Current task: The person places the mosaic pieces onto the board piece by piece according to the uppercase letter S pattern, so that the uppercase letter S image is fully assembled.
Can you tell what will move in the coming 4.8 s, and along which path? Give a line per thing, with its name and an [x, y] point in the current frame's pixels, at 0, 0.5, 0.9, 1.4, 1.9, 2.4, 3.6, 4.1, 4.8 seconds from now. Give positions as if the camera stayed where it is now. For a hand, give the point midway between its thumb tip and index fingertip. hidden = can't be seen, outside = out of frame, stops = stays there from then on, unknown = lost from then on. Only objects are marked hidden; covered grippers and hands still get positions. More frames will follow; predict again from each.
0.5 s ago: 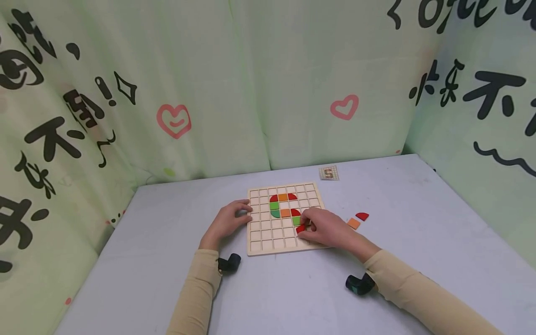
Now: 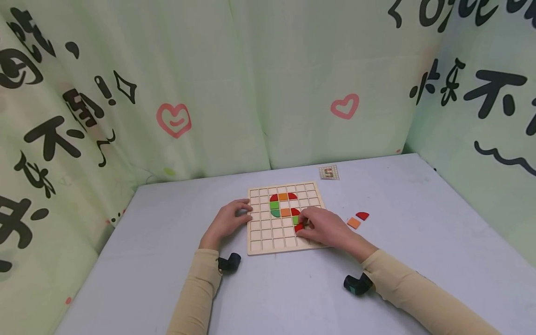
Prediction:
right hand: [305, 229] [306, 230] [305, 230] [305, 228] [338, 218] [357, 220] [355, 222] [355, 223] [347, 218]

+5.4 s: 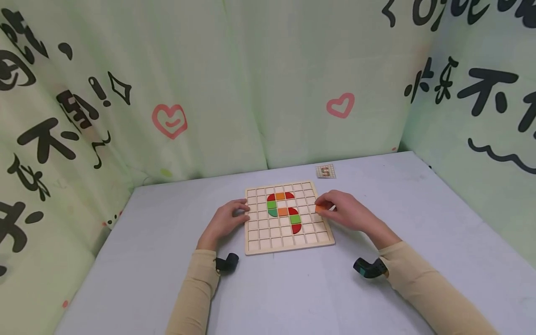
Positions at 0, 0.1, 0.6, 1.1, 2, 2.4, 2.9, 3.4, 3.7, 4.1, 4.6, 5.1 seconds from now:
orange square mosaic piece: [320, 208] [317, 208] [308, 211] [295, 222] [288, 230] stops
right hand: [324, 209] [321, 209] [312, 211] [297, 222] [291, 229] [290, 230] [290, 229] [315, 218] [347, 209] [366, 209] [360, 210] [356, 205]

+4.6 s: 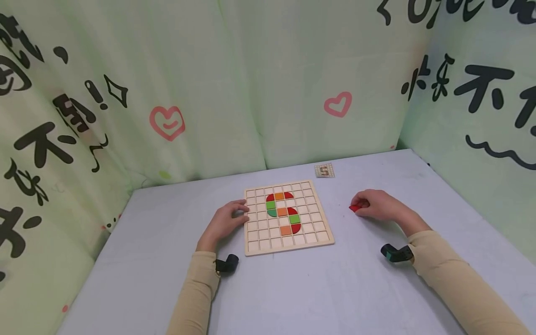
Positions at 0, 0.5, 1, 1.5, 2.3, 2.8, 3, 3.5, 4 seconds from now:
red quarter-circle mosaic piece: [355, 207] [351, 207] [350, 207] [347, 207] [311, 212] [287, 226] [279, 229] [275, 231] hidden
right hand: [359, 209] [355, 204] [353, 208] [351, 207] [316, 214] [294, 228] [286, 232] [281, 231] unknown

